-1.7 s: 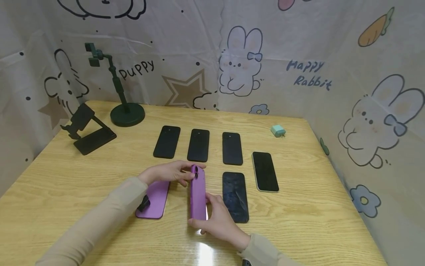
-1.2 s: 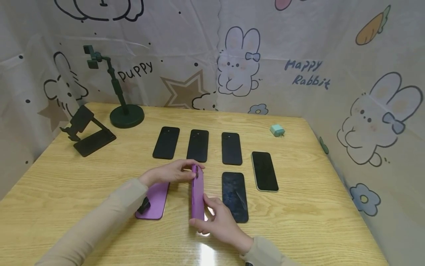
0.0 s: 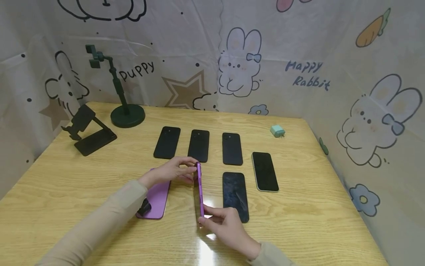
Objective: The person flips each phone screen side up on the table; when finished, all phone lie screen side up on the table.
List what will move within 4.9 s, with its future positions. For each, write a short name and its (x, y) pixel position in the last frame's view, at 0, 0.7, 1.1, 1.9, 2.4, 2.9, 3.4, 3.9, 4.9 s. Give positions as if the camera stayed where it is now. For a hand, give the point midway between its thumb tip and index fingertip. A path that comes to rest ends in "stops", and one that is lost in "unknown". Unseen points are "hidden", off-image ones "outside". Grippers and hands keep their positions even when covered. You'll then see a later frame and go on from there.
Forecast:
left hand: (198, 166) (194, 166) (193, 166) (192, 166) (191, 167) (191, 167) (192, 167) (192, 168) (188, 170)
right hand: (201, 209) (202, 211) (203, 210) (207, 202) (207, 205) (207, 204) (210, 192) (211, 183) (211, 181)

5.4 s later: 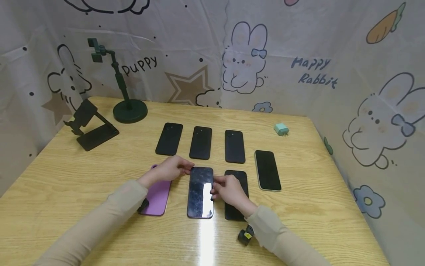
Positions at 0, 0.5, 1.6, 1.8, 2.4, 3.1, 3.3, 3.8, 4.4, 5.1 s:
purple phone: (158, 195) (158, 195) (158, 195) (158, 195) (155, 191) (154, 191) (154, 191) (154, 191) (152, 190) (157, 185)
left hand: (189, 166) (190, 167) (180, 163) (168, 161) (158, 168) (157, 170) (157, 170) (156, 168) (153, 165) (162, 162)
right hand: (212, 179) (211, 179) (177, 188) (173, 193) (161, 203) (161, 204) (161, 204) (162, 205) (157, 200) (157, 192)

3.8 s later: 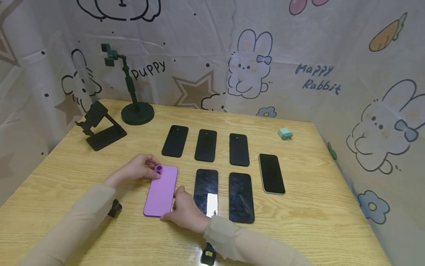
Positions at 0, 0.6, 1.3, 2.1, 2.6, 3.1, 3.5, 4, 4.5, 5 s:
left hand: (162, 169) (160, 165) (168, 163) (171, 161) (172, 163) (171, 162) (168, 161) (160, 160) (157, 161) (158, 163)
right hand: (168, 205) (163, 200) (163, 192) (163, 191) (159, 196) (161, 191) (157, 195) (159, 195) (165, 193) (164, 199)

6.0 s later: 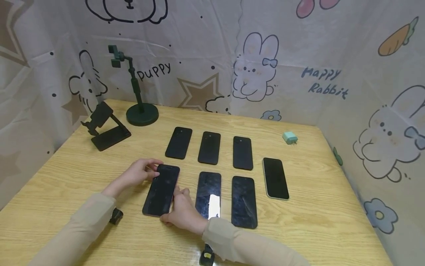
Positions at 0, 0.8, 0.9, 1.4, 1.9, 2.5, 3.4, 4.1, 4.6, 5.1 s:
purple phone: (161, 190) (161, 191) (161, 191) (163, 180) stops
left hand: (162, 167) (163, 170) (163, 170) (165, 163) (191, 146) (218, 140) (226, 145) (231, 141) (232, 137) (233, 134)
right hand: (169, 199) (169, 198) (169, 198) (173, 200) (212, 166) (241, 156) (239, 163) stops

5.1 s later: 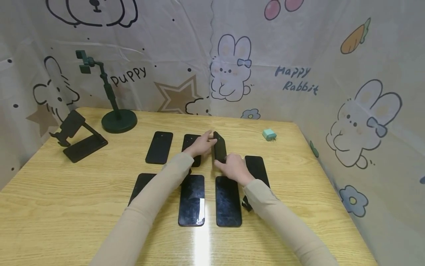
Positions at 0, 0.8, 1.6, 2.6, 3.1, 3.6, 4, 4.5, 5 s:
left hand: (214, 135) (219, 140) (220, 141) (218, 140) (219, 137) (211, 132) (209, 132) (211, 137) (214, 142)
right hand: (219, 165) (222, 162) (227, 163) (227, 159) (229, 160) (232, 159) (230, 158) (228, 164) (227, 165)

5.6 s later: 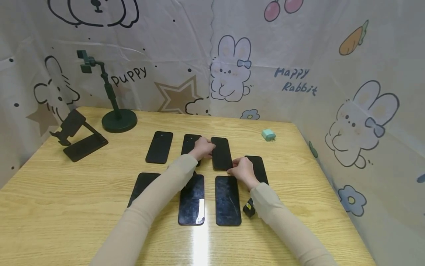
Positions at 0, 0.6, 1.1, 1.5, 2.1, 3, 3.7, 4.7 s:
left hand: (214, 145) (214, 150) (215, 150) (207, 139) (188, 135) (190, 133) (189, 133) (181, 129)
right hand: (229, 165) (229, 166) (229, 166) (228, 161) (202, 163) (201, 162) (199, 164) (196, 161)

